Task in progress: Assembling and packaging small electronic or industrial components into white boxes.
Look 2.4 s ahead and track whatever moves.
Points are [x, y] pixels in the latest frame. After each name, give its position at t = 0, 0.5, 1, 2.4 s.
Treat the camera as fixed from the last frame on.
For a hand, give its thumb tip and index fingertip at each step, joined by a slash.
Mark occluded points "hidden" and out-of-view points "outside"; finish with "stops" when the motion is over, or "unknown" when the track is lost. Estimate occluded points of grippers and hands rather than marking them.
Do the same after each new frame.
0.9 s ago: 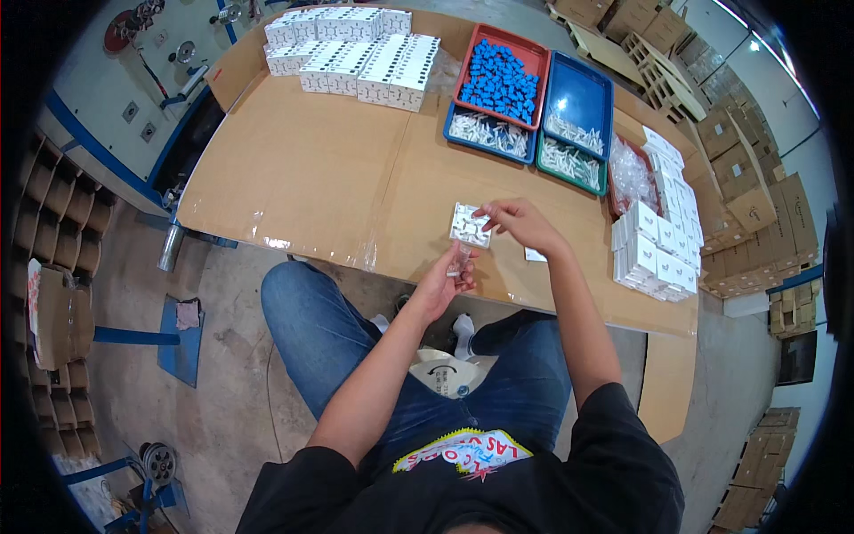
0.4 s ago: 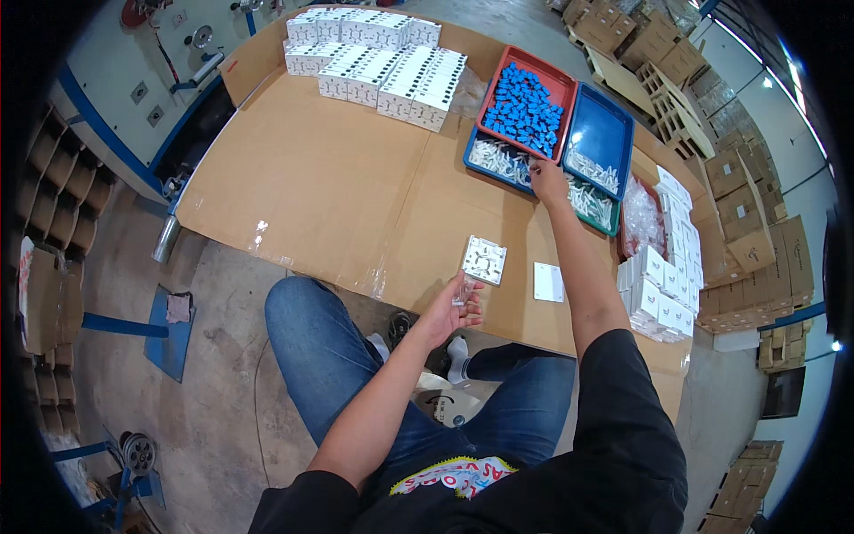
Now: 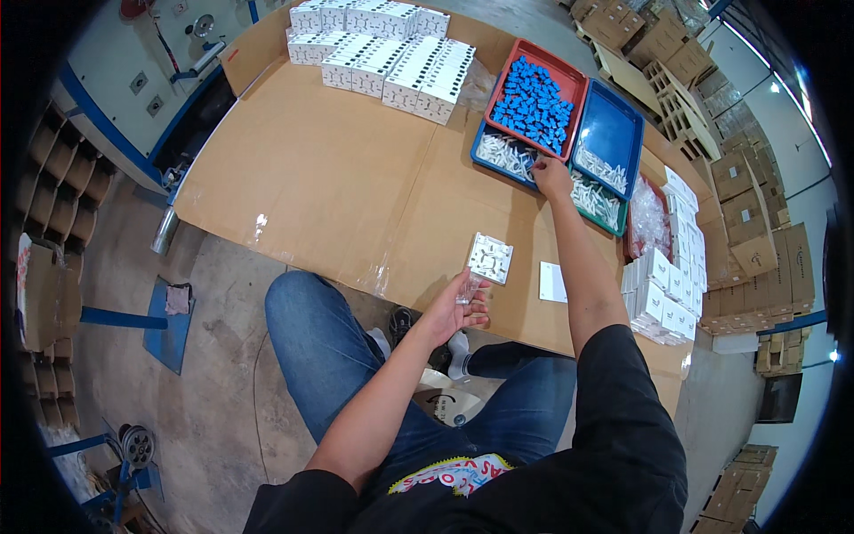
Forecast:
right hand: [532, 167]/[536, 166] [507, 230]/[506, 231] [482, 280]/[479, 281] [601, 172]/[605, 168]

